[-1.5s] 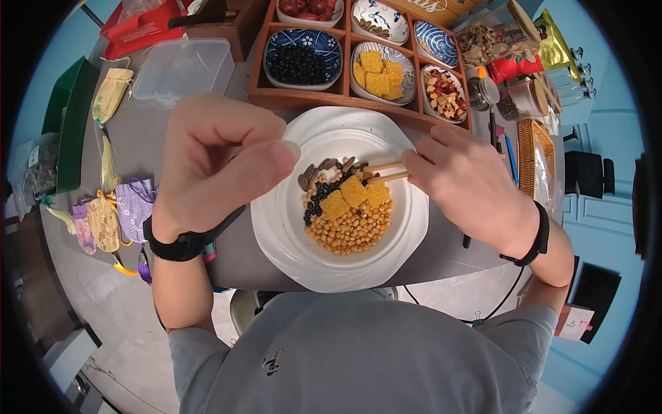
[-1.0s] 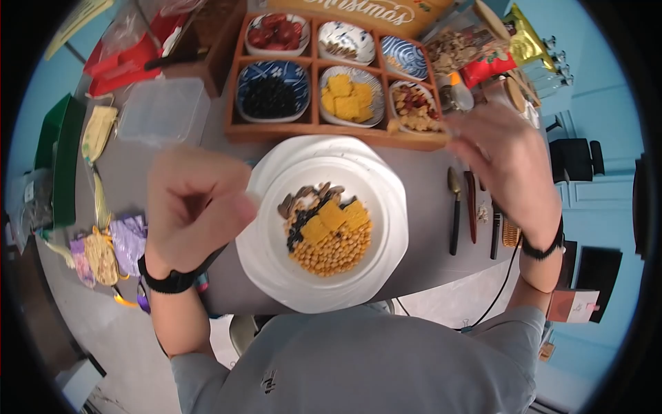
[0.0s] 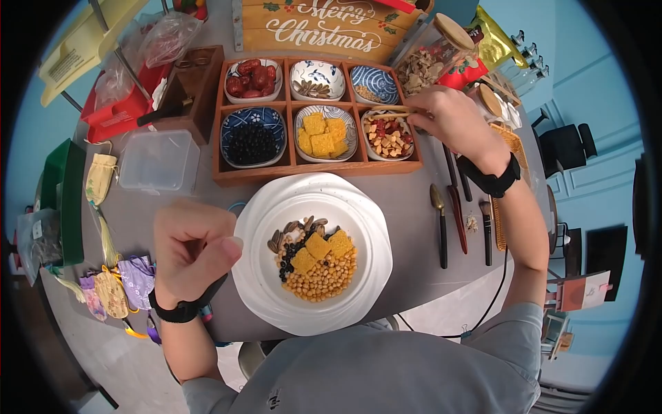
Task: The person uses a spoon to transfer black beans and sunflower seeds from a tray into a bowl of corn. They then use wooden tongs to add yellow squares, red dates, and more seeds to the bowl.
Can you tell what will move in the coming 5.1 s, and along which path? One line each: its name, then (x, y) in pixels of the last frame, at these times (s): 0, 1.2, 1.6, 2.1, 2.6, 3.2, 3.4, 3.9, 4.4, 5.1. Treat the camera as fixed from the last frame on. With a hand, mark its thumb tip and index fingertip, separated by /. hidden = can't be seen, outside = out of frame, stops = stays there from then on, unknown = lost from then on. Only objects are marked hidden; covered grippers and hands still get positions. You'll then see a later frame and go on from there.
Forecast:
wooden tongs: (398, 112) (355, 261) (352, 257) (351, 207) (303, 127) (308, 135) (307, 138) (310, 140) (306, 136) (361, 215)
left hand: (234, 243)/(200, 256) (240, 237)/(215, 259) (238, 239)/(219, 261) (235, 234)/(204, 256) (231, 233)/(198, 252) stops
right hand: (413, 117)/(410, 107) (382, 265)/(375, 252) (378, 261)/(371, 250) (376, 215)/(376, 196) (319, 134)/(318, 117) (325, 142)/(320, 121) (325, 146)/(321, 125) (328, 148)/(326, 127) (321, 149)/(321, 125) (368, 228)/(372, 205)

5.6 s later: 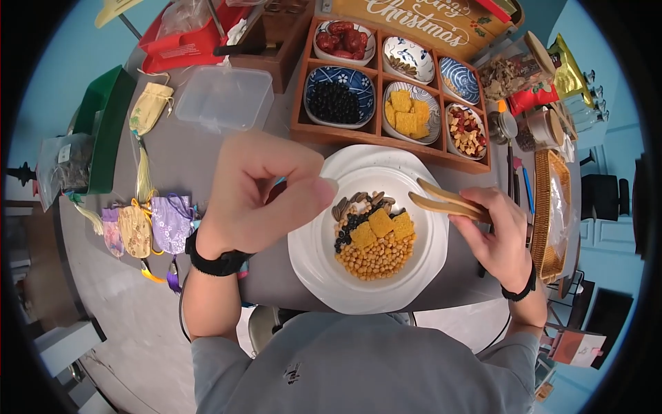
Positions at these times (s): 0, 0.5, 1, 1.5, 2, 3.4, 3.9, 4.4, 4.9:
wooden tongs: (453, 203) (488, 215) (477, 207) (477, 208) (484, 218) (490, 207) (483, 205) (477, 204) (436, 230)
blue patterned dish of black beans: (338, 97) (338, 97) (343, 99) (343, 87) (296, 63) (352, 96) (345, 97) (338, 98) (338, 98)
left hand: (324, 188)/(273, 204) (323, 142)/(300, 152) (346, 125)/(345, 51) (350, 108)/(350, 37) (364, 75)/outside (357, 118)/(346, 49) (357, 126)/(340, 56) (360, 105)/(350, 95) (265, 107)/(249, 176)
right hand: (453, 215)/(467, 197) (481, 236)/(482, 219) (482, 219)/(467, 210) (481, 216)/(466, 211) (478, 223)/(471, 221) (491, 219)/(477, 214) (482, 213)/(472, 208) (476, 209)/(467, 204) (447, 242)/(449, 234)

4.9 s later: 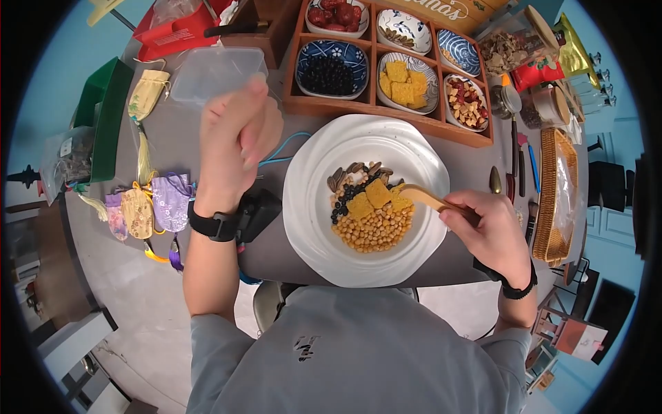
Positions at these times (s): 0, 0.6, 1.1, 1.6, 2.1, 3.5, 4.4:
wooden tongs: (434, 202) (412, 201) (482, 108) (435, 99) (419, 186) (449, 95) (433, 212)
yellow square cracker: (378, 194) (368, 193) (446, 87) (396, 72) stops
yellow square cracker: (359, 206) (359, 206) (359, 206) (359, 206) (359, 206) (412, 86) hidden
left hand: (250, 79)/(238, 147) (235, 87)/(224, 149) (230, 85)/(220, 147) (228, 86)/(219, 151) (228, 86)/(219, 148) (227, 85)/(218, 147) (225, 90)/(217, 149)
right hand: (446, 215)/(449, 207) (428, 212)/(431, 202) (495, 127)/(495, 133) (446, 108)/(452, 106) (432, 197)/(437, 190) (459, 109)/(461, 111) (451, 226)/(454, 210)

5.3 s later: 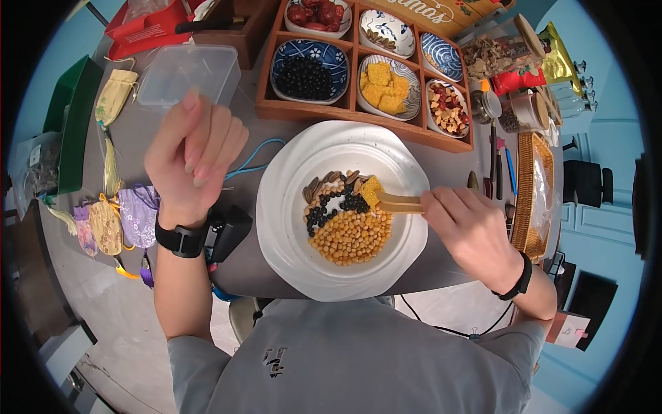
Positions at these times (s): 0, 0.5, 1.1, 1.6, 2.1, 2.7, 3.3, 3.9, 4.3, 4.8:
wooden tongs: (408, 204) (407, 194) (397, 189) (447, 111) (449, 96) (472, 100) (492, 158) (487, 159) stops
white floral dish of sunflower seeds: (387, 34) (387, 34) (387, 34) (387, 34) (387, 34) (387, 34) (387, 34) (398, 33) (396, 32) outside
yellow square cracker: (371, 191) (357, 185) (350, 177) (405, 99) (405, 89) hidden hidden hidden hidden hidden
right hand: (441, 221)/(434, 198) (437, 214)/(432, 192) (428, 209)/(420, 186) (464, 132)/(468, 132) (461, 104)/(466, 101) (484, 119)/(484, 119) (498, 165)/(477, 149) (495, 166)/(475, 145) (495, 167)/(474, 145) (495, 167)/(469, 142)

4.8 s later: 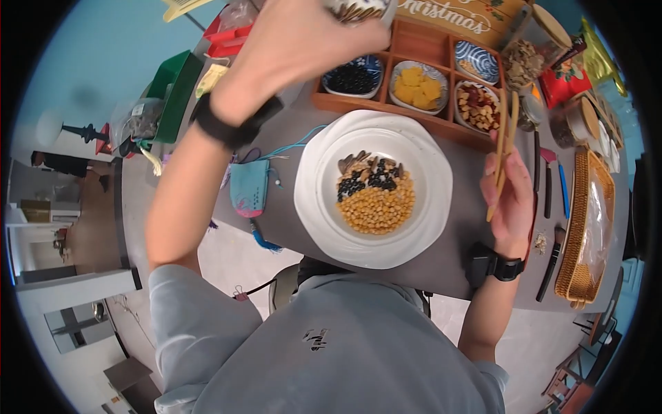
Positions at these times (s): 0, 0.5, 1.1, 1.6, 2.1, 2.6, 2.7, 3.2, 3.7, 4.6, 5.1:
wooden tongs: (503, 151) (501, 153) (486, 156) (408, 177) (391, 170) (395, 170) (402, 164) (385, 164) (431, 169) (424, 173) (416, 182)
white floral dish of sunflower seeds: (358, 10) (279, 183) (296, 193) (300, 198) (298, 197) (297, 195) (297, 194) (300, 196) (302, 207) stops
left hand: (370, 32)/outside (300, 219)/(250, 136) (316, 230)/(272, 150) (321, 235)/(270, 154) (324, 256)/(264, 157) (323, 260)/(250, 153) (322, 260)/(250, 151) (330, 249)/(269, 152) (331, 261)/(270, 164) (332, 261)/(265, 166) (332, 262)/(265, 166)
right hand: (513, 153)/(490, 131) (509, 157)/(490, 135) (494, 161)/(471, 149) (424, 189)/(424, 169) (412, 180)/(409, 162) (417, 178)/(417, 162) (419, 174)/(421, 157) (402, 176)/(403, 148) (446, 187)/(453, 177) (436, 192)/(444, 184) (428, 199)/(436, 188)

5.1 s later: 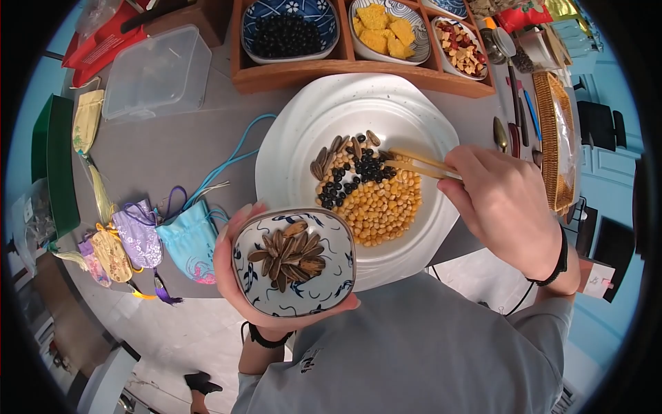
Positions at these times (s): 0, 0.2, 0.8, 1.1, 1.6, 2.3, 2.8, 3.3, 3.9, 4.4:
wooden tongs: (430, 166) (429, 165) (401, 191) (426, 153) (413, 151) (384, 237) (426, 145) (434, 140) (426, 162) (400, 157)
left hand: (358, 298)/(216, 240) (358, 297)/(213, 241) (356, 296)/(209, 237) (361, 300)/(214, 239) (361, 302)/(215, 235) (360, 299)/(226, 225) (363, 299)/(225, 230) stops
right hand: (451, 184)/(463, 171) (451, 185)/(462, 171) (435, 221)/(450, 190) (448, 175)/(461, 158) (453, 171)/(452, 154) (420, 248)/(418, 215) (446, 166)/(459, 152) (459, 162)/(471, 148) (451, 186)/(459, 164) (427, 177)/(436, 164)

